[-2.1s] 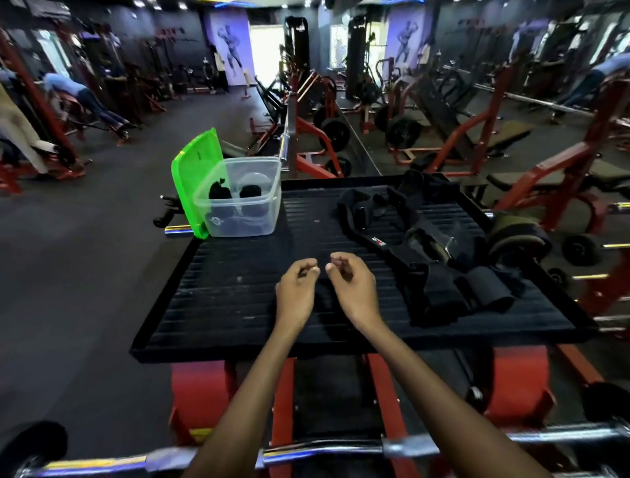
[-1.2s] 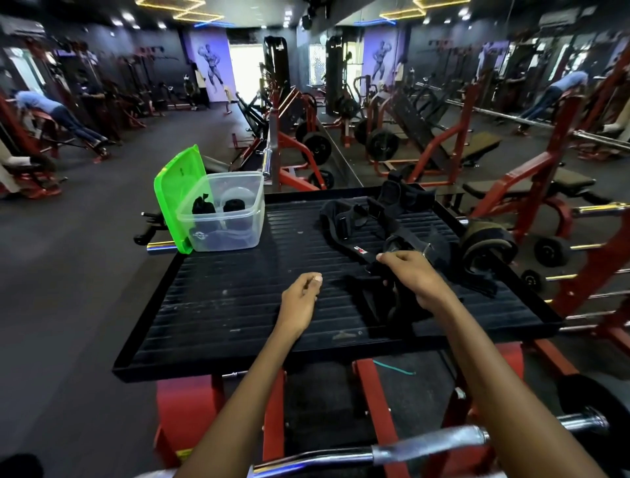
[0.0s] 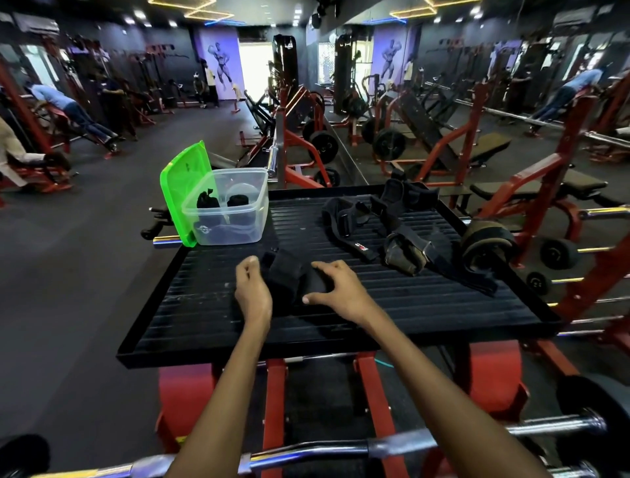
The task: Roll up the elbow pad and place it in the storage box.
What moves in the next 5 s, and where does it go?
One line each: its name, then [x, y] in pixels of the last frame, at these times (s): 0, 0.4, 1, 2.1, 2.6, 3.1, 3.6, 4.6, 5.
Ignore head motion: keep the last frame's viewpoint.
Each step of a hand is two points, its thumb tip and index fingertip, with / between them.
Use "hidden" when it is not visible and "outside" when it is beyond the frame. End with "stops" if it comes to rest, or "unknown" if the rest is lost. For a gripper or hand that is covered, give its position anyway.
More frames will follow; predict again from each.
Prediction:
black elbow pad with strap: [290, 281] [300, 273] [286, 281] [286, 281] [286, 281] [286, 281] [275, 277] [265, 267] [277, 259]
black elbow pad with strap: [348, 221] [348, 221] [348, 217] [343, 220] [385, 290] [384, 303] stops
left hand: [262, 261]/[271, 265] [279, 253]/[268, 262] [319, 223]/[324, 222] [325, 201]/[331, 212] [371, 278]/[365, 270] [323, 281]/[325, 272] [288, 291]/[259, 276] [244, 236]/[259, 244] [275, 265]/[265, 241]
right hand: [304, 301]/[312, 264] [313, 282]/[320, 263] [357, 233]/[360, 226] [345, 224]/[354, 225] [380, 302]/[386, 288] [357, 288]/[345, 266] [290, 271]/[287, 258] [279, 261]/[273, 268] [293, 255]/[283, 253]

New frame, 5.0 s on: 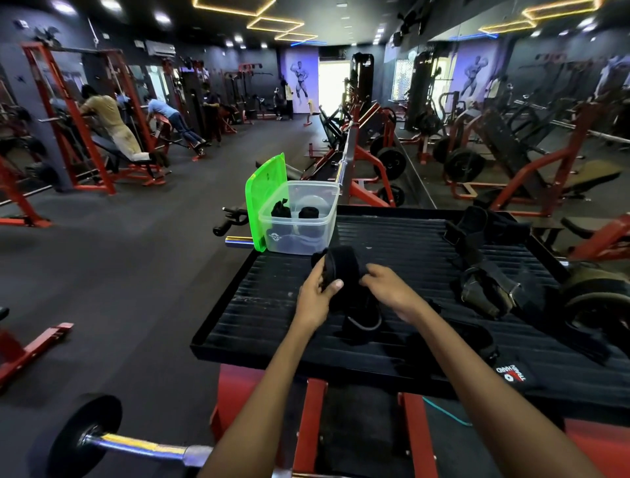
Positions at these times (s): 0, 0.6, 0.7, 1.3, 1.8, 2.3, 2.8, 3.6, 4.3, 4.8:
black elbow pad with strap: [345, 278] [352, 275] [354, 267] [356, 238] [356, 294] [354, 308] [353, 292] [331, 251] [349, 246] [337, 260]
left hand: [341, 283]/[334, 257] [342, 259]/[328, 258] [344, 253]/[324, 252] [336, 248]/[344, 226] [348, 280]/[349, 266] [348, 289]/[356, 289] [337, 279]/[345, 274] [311, 263]/[320, 256] [354, 260]/[340, 251] [339, 251]/[323, 254]
right hand: [362, 276]/[350, 273] [367, 259]/[368, 243] [370, 255]/[376, 231] [371, 226]/[370, 211] [363, 289]/[365, 281] [349, 258]/[349, 264] [354, 229]/[359, 216] [368, 230]/[375, 219] [386, 219]/[392, 211] [364, 236]/[368, 222]

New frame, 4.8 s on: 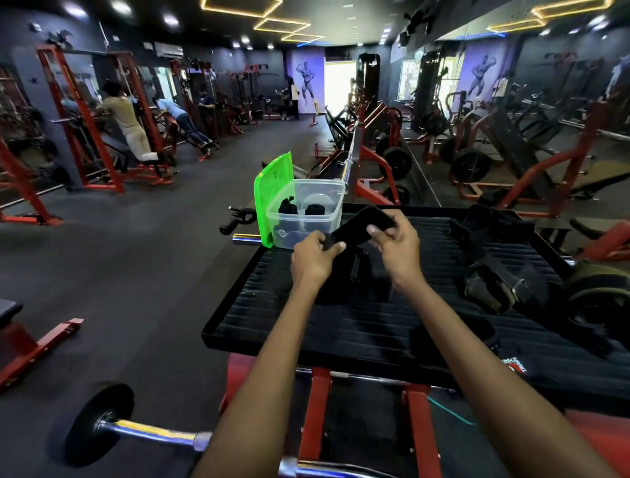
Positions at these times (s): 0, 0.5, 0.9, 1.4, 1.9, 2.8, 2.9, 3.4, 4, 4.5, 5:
black elbow pad with strap: [343, 254] [330, 266] [337, 271] [331, 286] [327, 290] [336, 270] [336, 264] [327, 282] [316, 274] [331, 277] [331, 279]
left hand: [344, 246]/[329, 249] [326, 296]/[325, 252] [340, 281]/[327, 258] [315, 271]/[320, 267] [305, 268]/[321, 274] [318, 280]/[312, 258] [318, 276]/[314, 259] [308, 264]/[322, 266] [299, 262]/[312, 254] [307, 266]/[317, 259] [337, 296]/[320, 267]
right hand: [369, 231]/[373, 217] [353, 246]/[356, 235] [350, 251]/[346, 241] [340, 272]/[331, 264] [329, 278]/[323, 275] [372, 275]/[377, 265] [368, 272]/[377, 262] [350, 287]/[356, 266] [345, 272]/[338, 284] [354, 291]/[358, 269] [350, 286]/[355, 263]

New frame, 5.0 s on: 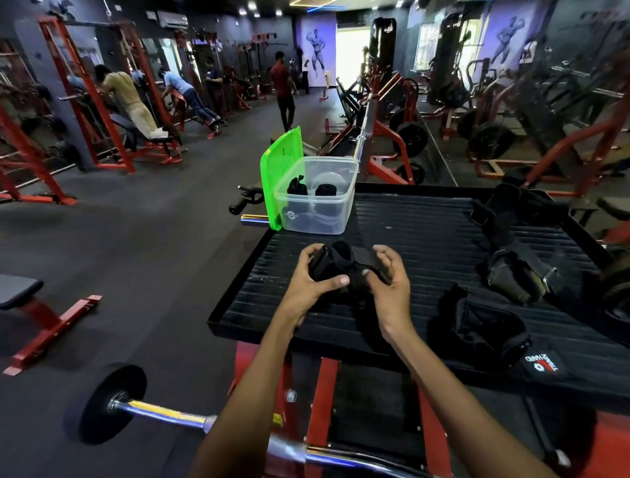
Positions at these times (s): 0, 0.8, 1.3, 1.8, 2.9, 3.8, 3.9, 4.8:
black elbow pad with strap: [343, 266] [349, 271] [346, 281] [354, 292] [345, 287] [312, 277] [290, 278] [275, 278]
left hand: [349, 284]/[331, 252] [353, 282]/[346, 255] [356, 299]/[352, 262] [358, 289]/[347, 248] [332, 262]/[335, 262] [322, 291]/[300, 257] [302, 290]/[276, 256] [281, 282]/[254, 260]
right hand: [364, 273]/[370, 249] [370, 272]/[374, 246] [359, 272]/[356, 260] [369, 291]/[371, 268] [336, 287]/[342, 275] [309, 305]/[318, 267] [289, 306]/[300, 267] [276, 300]/[287, 270]

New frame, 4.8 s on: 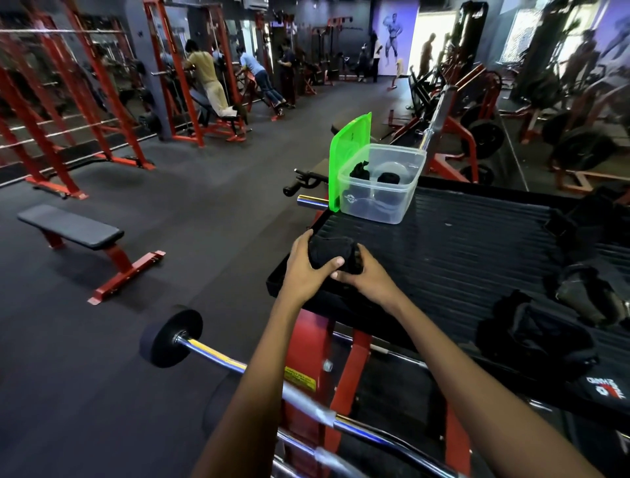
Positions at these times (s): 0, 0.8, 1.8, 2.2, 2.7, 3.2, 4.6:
black elbow pad with strap: [549, 337] [542, 333] [463, 264] [481, 263] [465, 262] [472, 241] [487, 291]
left hand: [338, 257]/[315, 234] [496, 310]/[487, 297] [434, 239]/[443, 242] [503, 305]/[494, 263] [462, 254]/[445, 249] [457, 224]/[446, 239] [458, 265]/[464, 278]
right hand: [330, 273]/[343, 248] [547, 322]/[550, 305] [484, 237]/[483, 249] [493, 239]/[497, 238] [504, 249]/[507, 241] [489, 223]/[480, 215] [526, 282]/[512, 270]

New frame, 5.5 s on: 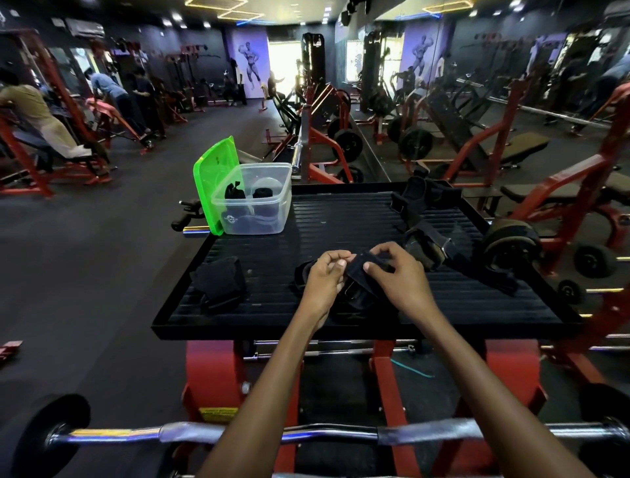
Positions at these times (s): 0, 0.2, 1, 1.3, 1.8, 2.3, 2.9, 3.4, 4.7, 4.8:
black elbow pad with strap: [359, 281] [360, 284] [357, 280] [361, 279] [364, 275] [349, 266] [358, 264] [338, 268] [301, 267] [299, 261]
left hand: [346, 260]/[355, 257] [365, 282]/[354, 274] [357, 252]/[352, 254] [364, 250]/[360, 249] [366, 299]/[367, 243] [360, 284]/[354, 247] [361, 288]/[352, 239] [320, 291]/[314, 243] [285, 256]/[287, 249] [290, 256]/[286, 243]
right hand: [365, 263]/[367, 256] [379, 259]/[380, 253] [372, 272]/[369, 262] [367, 269]/[364, 261] [370, 264]/[365, 254] [335, 268]/[364, 252] [394, 239]/[391, 243] [416, 250]/[409, 243] [321, 266]/[316, 257] [321, 261]/[315, 257]

